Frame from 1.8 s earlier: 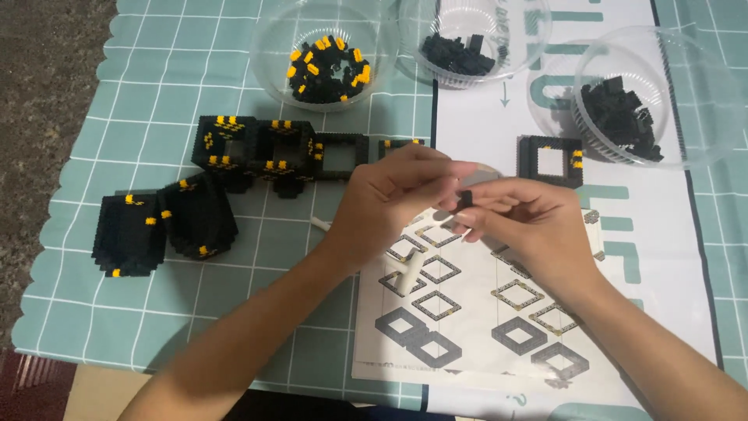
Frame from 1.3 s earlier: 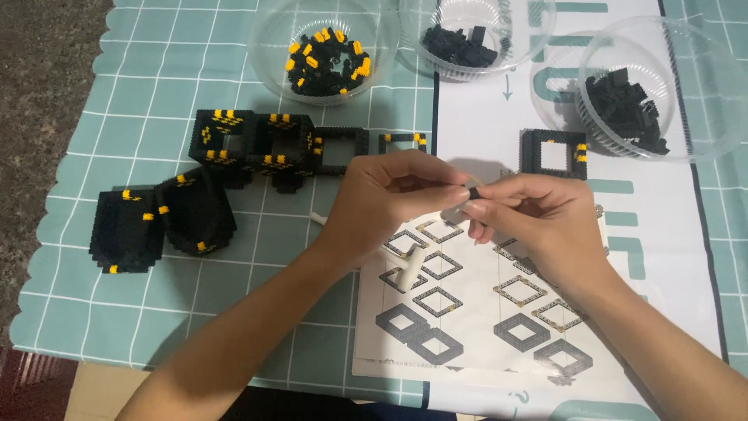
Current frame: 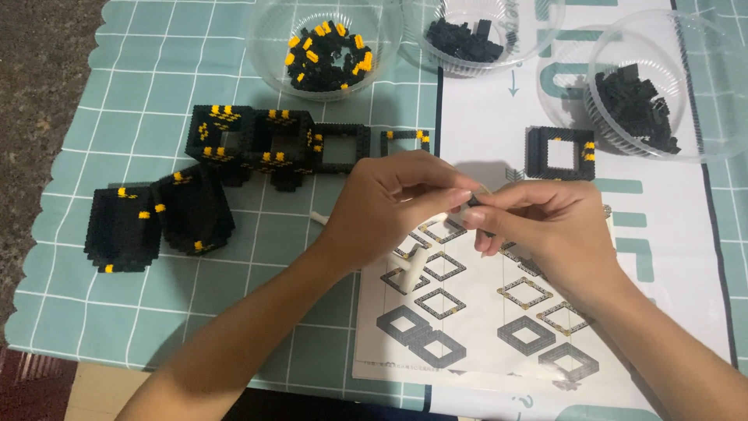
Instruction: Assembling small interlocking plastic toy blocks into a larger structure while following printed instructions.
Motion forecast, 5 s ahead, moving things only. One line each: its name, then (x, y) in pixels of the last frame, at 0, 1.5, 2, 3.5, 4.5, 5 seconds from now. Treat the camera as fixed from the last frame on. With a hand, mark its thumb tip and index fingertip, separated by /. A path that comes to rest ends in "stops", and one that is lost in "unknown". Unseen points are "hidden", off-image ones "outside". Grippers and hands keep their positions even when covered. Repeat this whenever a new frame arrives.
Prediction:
small white plastic mallet: (400, 263) (401, 261) (429, 243) (442, 230) (449, 228) (457, 230)
black block strip assembly: (472, 205) (467, 240) stops
left hand: (461, 193)/(474, 186) (394, 270)/(403, 246) (422, 247)/(421, 248) (407, 219)/(413, 239) (412, 216)/(432, 223) (426, 215)/(449, 218)
right hand: (468, 216)/(469, 215) (473, 259)/(470, 245) (473, 252)/(468, 230) (474, 241)/(471, 228) stops

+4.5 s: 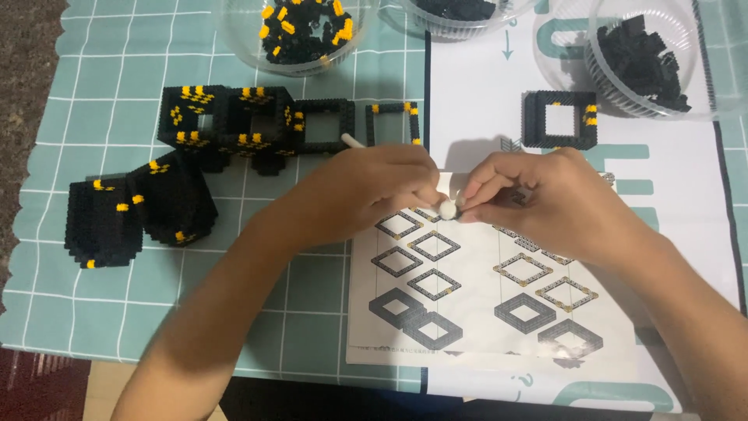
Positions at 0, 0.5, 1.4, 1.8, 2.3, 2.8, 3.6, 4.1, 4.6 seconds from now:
small white plastic mallet: (439, 206) (447, 207) (443, 204) (448, 206) (444, 206) (434, 188) (410, 239) stops
black block strip assembly: (458, 213) (455, 215) (450, 218) (446, 217) (459, 217) (473, 217) (455, 194) (384, 114) (447, 122)
left hand: (400, 195)/(420, 201) (413, 193)/(437, 194) (412, 195)/(430, 207) (409, 194)/(441, 197) (400, 198)/(433, 208) (424, 194)/(420, 200) (304, 87)/(303, 81) outside unknown
right hand: (467, 218)/(465, 208) (466, 220)/(466, 203) (467, 219)/(465, 208) (468, 221)/(465, 204) (468, 219)/(464, 206) (490, 230)/(479, 214) (454, 198)/(451, 185) (386, 118)/(386, 98) (448, 129)/(451, 110)

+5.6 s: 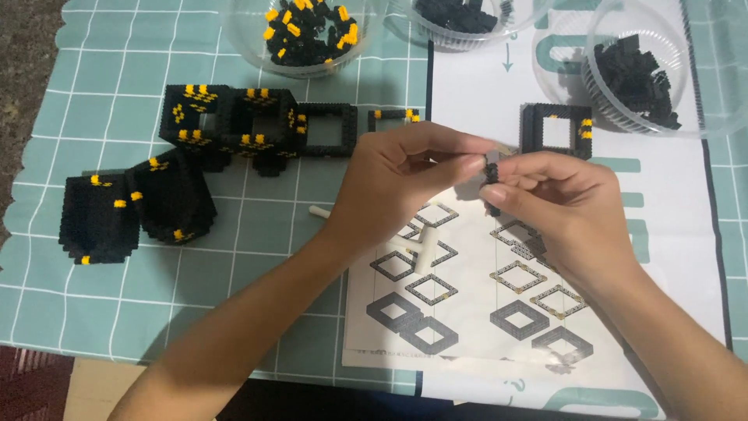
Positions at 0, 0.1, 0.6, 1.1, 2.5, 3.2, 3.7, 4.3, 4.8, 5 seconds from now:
small white plastic mallet: (409, 244) (409, 244) (409, 244) (409, 244) (434, 201) (442, 211) (450, 202) (451, 217) (413, 211) (399, 228)
black block strip assembly: (492, 187) (489, 191) (484, 198) (485, 202) (444, 215) (440, 219) (444, 216) (450, 220) (456, 224) (469, 204)
left hand: (479, 165)/(488, 149) (478, 169)/(487, 152) (477, 172)/(485, 165) (477, 172)/(483, 170) (391, 194)/(419, 202) (401, 203)/(435, 209) (412, 197)/(441, 203) (410, 205)/(446, 212) (385, 204)/(408, 203) (373, 222)/(411, 210)
right hand: (491, 195)/(495, 173) (487, 199)/(492, 177) (483, 206)/(491, 190) (483, 205)/(492, 190) (460, 226)/(462, 200) (462, 226)/(463, 199) (461, 226)/(464, 198) (462, 226)/(464, 198) (473, 240)/(467, 209) (478, 222)/(470, 208)

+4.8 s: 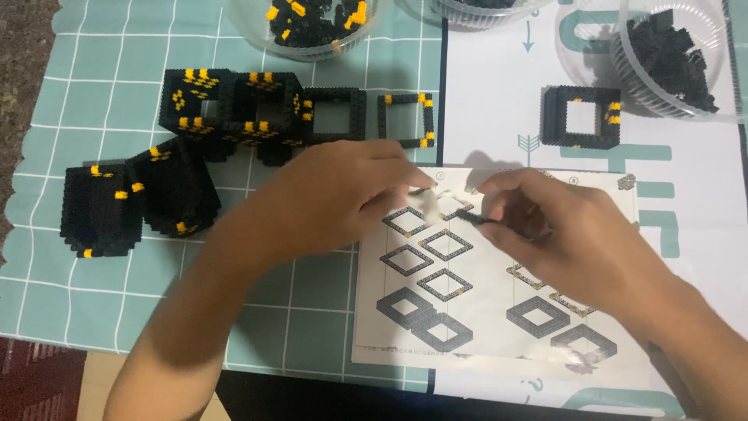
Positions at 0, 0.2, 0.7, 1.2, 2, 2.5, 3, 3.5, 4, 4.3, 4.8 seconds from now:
small white plastic mallet: (424, 203) (409, 222) (414, 225) (387, 217) stops
black block strip assembly: (471, 218) (485, 197) (486, 200) (470, 211) (473, 204) (419, 87) (429, 102) (422, 84) (515, 185) (516, 189) (512, 195)
left hand: (396, 197)/(421, 195) (383, 216)/(424, 203) (447, 202)/(458, 171) (467, 219)/(480, 170) (363, 59)/(372, 18) (299, 14)/(332, 3) (298, 41)/(329, 36) outside (502, 146)/(516, 126) (496, 164)/(502, 154) (500, 169)/(502, 155)
right hand: (490, 234)/(484, 202) (495, 216)/(486, 201) (489, 192)/(484, 184) (485, 198)/(476, 200) (485, 189)/(476, 187) (428, 72)/(421, 70) (437, 87)/(428, 85) (433, 69)/(428, 81) (528, 177)/(527, 146) (528, 181)/(524, 156) (521, 190)/(525, 163)

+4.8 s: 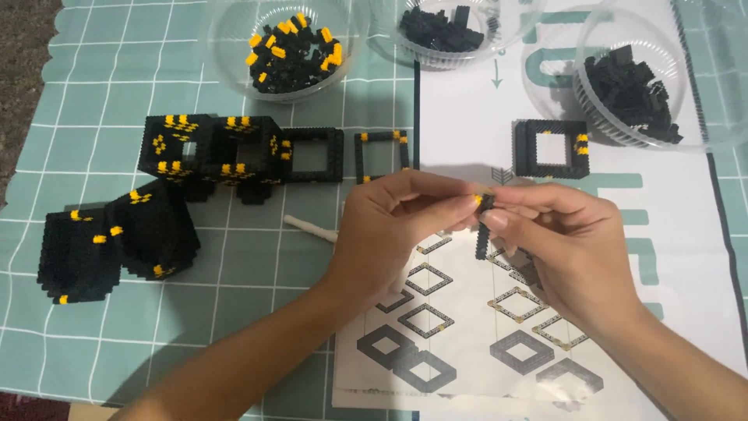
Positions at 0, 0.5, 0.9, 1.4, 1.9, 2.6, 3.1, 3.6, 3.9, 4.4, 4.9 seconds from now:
small white plastic mallet: (362, 247) (362, 247) (362, 247) (362, 247) (362, 247) (362, 247) (387, 260) (428, 224) (443, 227) (455, 236) (439, 237)
black block strip assembly: (484, 228) (482, 229) (482, 228) (482, 229) (480, 230) (478, 231) (468, 257) (465, 249) (465, 251) (466, 255) (463, 249)
tiny yellow block: (478, 200) (479, 201) (480, 201) (478, 200) (479, 202) (461, 225) (448, 240) (451, 240) (450, 240) (449, 241) hidden
left hand: (469, 203)/(470, 190) (472, 208)/(471, 191) (474, 209)/(473, 194) (470, 208)/(472, 194) (471, 209)/(474, 195) (474, 209)/(472, 198) (380, 274)/(390, 236) (403, 228)/(401, 231) (411, 223)/(432, 233) (406, 216)/(441, 230) (403, 214)/(412, 224)
right hand: (494, 223)/(495, 196) (492, 224)/(495, 204) (491, 222)/(494, 204) (489, 223)/(493, 205) (488, 222)/(491, 207) (489, 219)/(489, 209) (469, 254)/(457, 228) (466, 270)/(463, 224) (467, 266)/(466, 218) stops

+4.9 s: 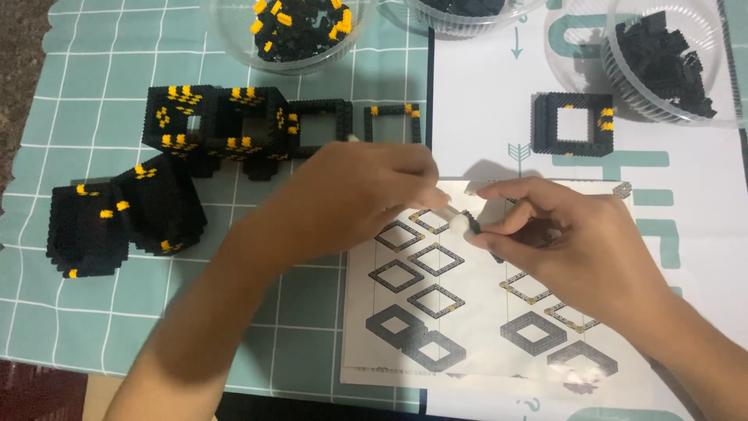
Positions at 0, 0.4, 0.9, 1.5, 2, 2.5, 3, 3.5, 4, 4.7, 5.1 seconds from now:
small white plastic mallet: (451, 216) (457, 207) (448, 207) (447, 216) (467, 211) (466, 208) (436, 264) (418, 262) stops
black block strip assembly: (476, 229) (477, 230) (475, 228) (476, 227) (480, 235) (483, 230) (486, 221) (497, 220) (543, 172) (563, 150) (539, 178)
tiny yellow block: hidden hidden hidden hidden (460, 219) (463, 218) (471, 219) (489, 195) (548, 140) (574, 116) (545, 143)
tiny black block: hidden hidden hidden hidden hidden hidden hidden hidden hidden outside (516, 5)
left hand: (416, 191)/(424, 202) (424, 188)/(446, 197) (415, 185)/(443, 190) (422, 189)/(455, 197) (430, 191)/(466, 192) (431, 190)/(462, 199) (428, 250)/(429, 258) (469, 5)/(469, 23) outside outside (504, 10)/(522, 3)
right hand: (482, 243)/(481, 199) (481, 243)/(481, 201) (481, 243)/(480, 203) (483, 243)/(480, 201) (481, 244)/(480, 199) (481, 245)/(482, 197) (491, 233)/(494, 209) (495, 214)/(484, 190) (551, 162)/(541, 134) (574, 137)/(569, 110) (547, 161)/(538, 140)

